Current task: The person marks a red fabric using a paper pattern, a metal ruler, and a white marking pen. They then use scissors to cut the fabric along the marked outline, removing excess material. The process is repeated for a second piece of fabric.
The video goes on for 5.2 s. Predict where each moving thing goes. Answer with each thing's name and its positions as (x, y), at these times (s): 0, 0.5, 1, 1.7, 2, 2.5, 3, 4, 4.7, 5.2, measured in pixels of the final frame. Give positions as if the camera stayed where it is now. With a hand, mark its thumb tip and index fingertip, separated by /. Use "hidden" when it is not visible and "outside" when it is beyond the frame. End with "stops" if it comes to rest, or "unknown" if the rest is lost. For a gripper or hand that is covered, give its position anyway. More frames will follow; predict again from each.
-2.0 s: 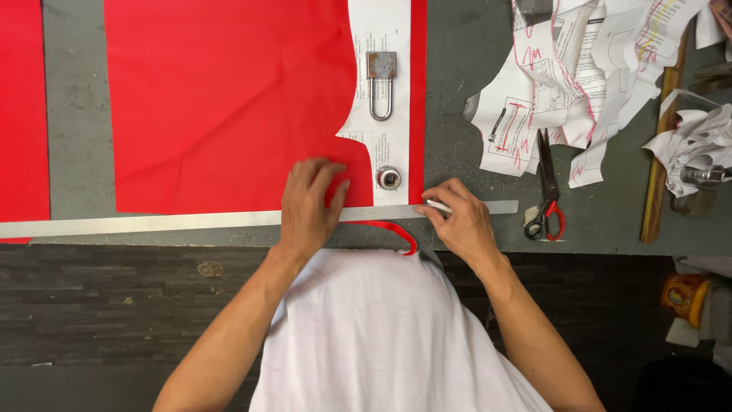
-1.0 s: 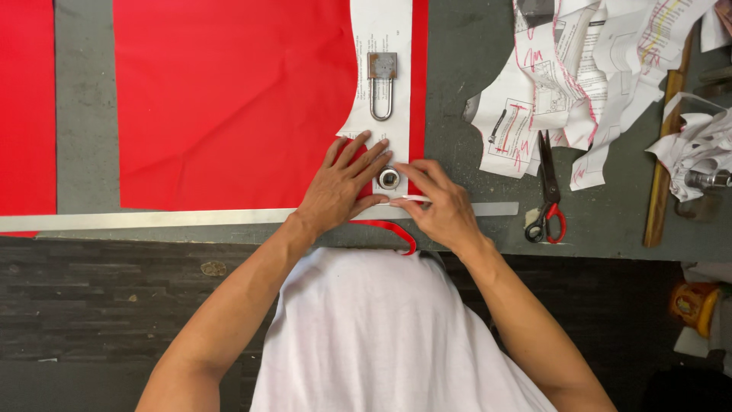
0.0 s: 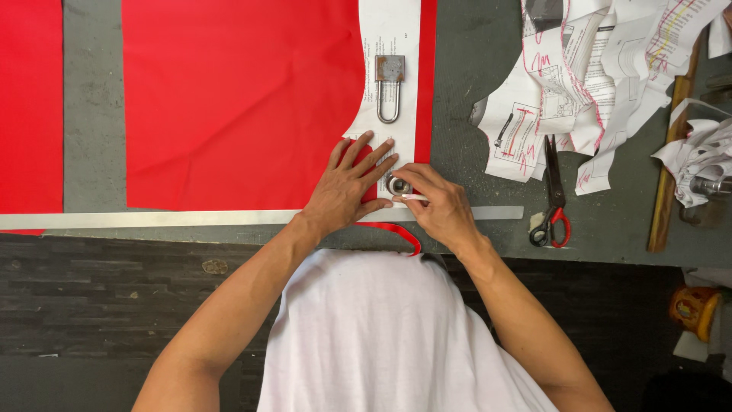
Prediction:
long metal ruler: (252, 217) (252, 217) (252, 217) (252, 217) (252, 217) (252, 217) (208, 218) (431, 40) (429, 34) (425, 41)
white marking pen: (413, 197) (447, 153) (405, 84) outside outside outside (456, 221) (455, 283) (421, 275) (421, 272)
left hand: (392, 209)/(396, 156) (389, 174)/(379, 137) (377, 144)/(371, 118) (383, 94)/(386, 62) (394, 51)/(395, 25) (377, 35)/outside (284, 230)/(285, 212) outside outside outside
right hand: (397, 199)/(397, 170) (423, 148)/(429, 125) (395, 97)/(395, 66) outside outside outside (439, 226)/(451, 204) (434, 263)/(447, 263) (407, 261)/(425, 254) (409, 260)/(427, 248)

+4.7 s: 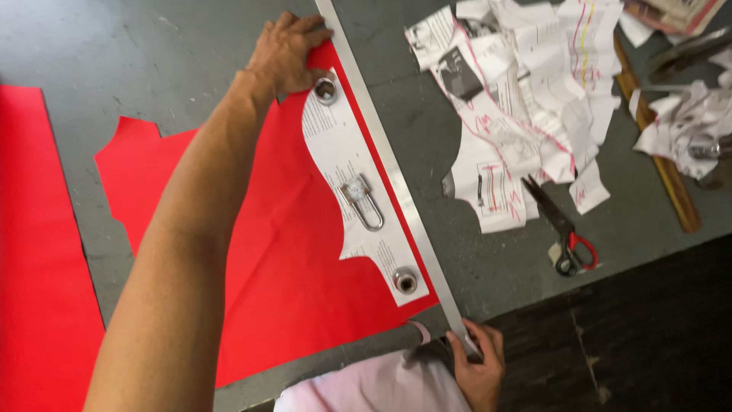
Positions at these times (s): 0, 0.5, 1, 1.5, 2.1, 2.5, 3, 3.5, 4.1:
white marking pen: (470, 344) (470, 341) (469, 338) (469, 335) (464, 337) (465, 335) (467, 336) (498, 317) (381, 165)
left hand: (328, 78)/(331, 27) (322, 74)/(310, 70) (322, 75)/(311, 64) (326, 81)/(329, 26) (325, 79)/(309, 50) (322, 78)/(305, 63) (322, 79)/(313, 49) (338, 48)/(326, 48) (363, 37)/(357, 25)
right hand: (450, 334)/(465, 321) (452, 334)/(464, 316) (452, 334)/(463, 316) (452, 334)/(463, 315) (450, 335)/(462, 315) (451, 336)/(462, 316) (453, 335)/(462, 316) (487, 334)/(496, 302) (394, 198)/(392, 168)

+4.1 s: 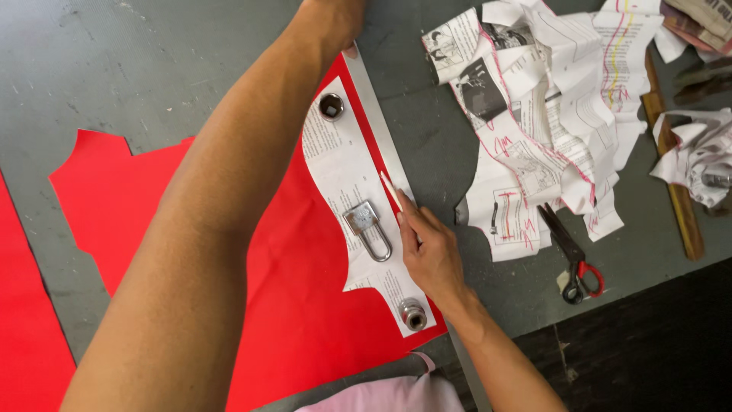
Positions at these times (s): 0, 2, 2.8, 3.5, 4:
long metal ruler: (387, 149) (428, 210) (453, 275) stops
white marking pen: (392, 193) (512, 357) (445, 272) stops
scissors with red and black handles: (573, 255) (573, 255) (572, 260) (484, 378) (474, 402)
left hand: (367, 31)/(360, 15) (380, 126)/(383, 105) (374, 347)/(374, 334) (422, 332)/(413, 296) (444, 337)/(435, 284)
right hand: (402, 223)/(400, 190) (472, 366)/(486, 352) (572, 302)/(581, 276) outside/(488, 406) outside

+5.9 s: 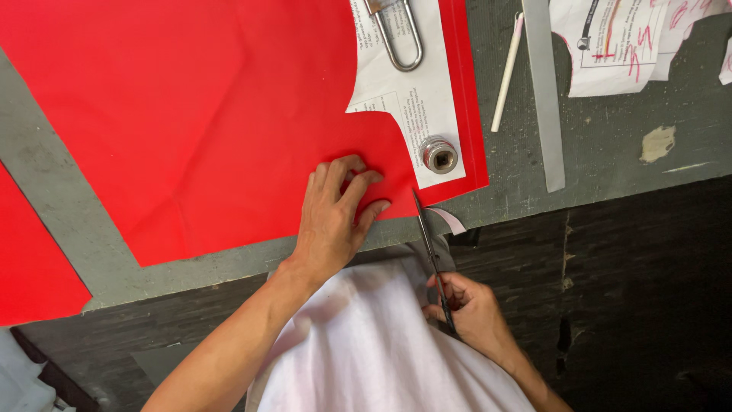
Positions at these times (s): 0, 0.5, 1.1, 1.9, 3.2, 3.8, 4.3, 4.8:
scissors with red and black handles: (433, 263) (433, 245) (425, 232) (425, 229) (431, 213) (446, 204) (468, 189) (486, 166)
small chrome socket: (439, 156) (439, 156) (439, 156) (457, 168) stops
left hand: (385, 205)/(378, 177) (384, 208)/(376, 178) (383, 206)/(376, 179) (437, 182)/(450, 136) (372, 168)/(369, 86) (373, 168)/(371, 85) stops
right hand: (423, 311)/(428, 288) (419, 297)/(427, 276) (410, 284)/(422, 264) (411, 278)/(420, 260) (417, 271)/(432, 256) (439, 266)/(451, 249) (476, 257)/(489, 235) (504, 228)/(521, 206)

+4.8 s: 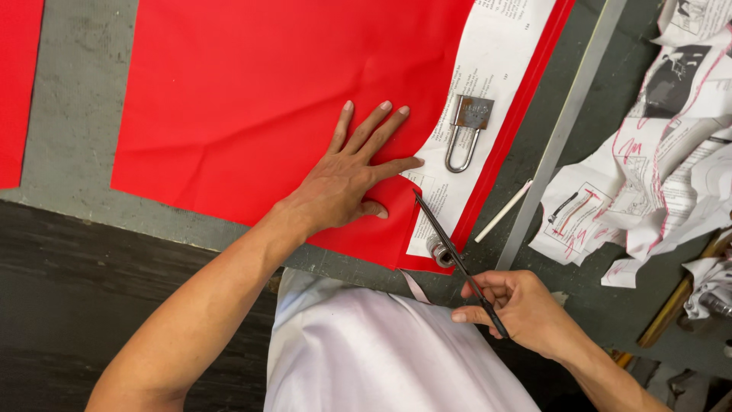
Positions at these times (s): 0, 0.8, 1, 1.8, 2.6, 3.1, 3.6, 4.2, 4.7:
scissors with red and black handles: (457, 261) (474, 230) (475, 226) (462, 219) (456, 213) (466, 224) (468, 274) (419, 335) (407, 320)
left hand: (381, 219)/(422, 164) (374, 223)/(421, 166) (375, 223)/(421, 166) (376, 226)/(417, 127) (386, 224)/(374, 212) (403, 239)/(385, 217) (432, 261)/(451, 231) (415, 250)/(445, 235) (409, 242)/(445, 237)
right hand: (451, 313)/(464, 301) (484, 283)/(496, 261) (487, 278)/(498, 256) (470, 267)/(482, 247) (465, 264)/(477, 243) (471, 278)/(478, 252) (449, 309)/(455, 297) (402, 370)/(404, 355) (378, 355)/(390, 339)

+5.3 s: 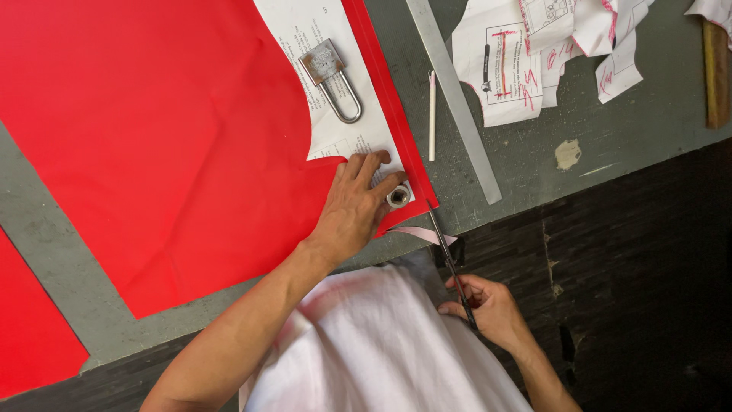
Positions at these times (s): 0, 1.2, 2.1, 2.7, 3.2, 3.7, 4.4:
scissors with red and black handles: (451, 264) (445, 255) (442, 242) (438, 232) (439, 224) (440, 225) (433, 213)
right hand: (441, 309)/(448, 293) (435, 299)/(442, 281) (429, 287)/(441, 269) (426, 279)/(439, 263) (426, 272)/(436, 255) (424, 272)/(434, 253) (418, 257)/(428, 239)

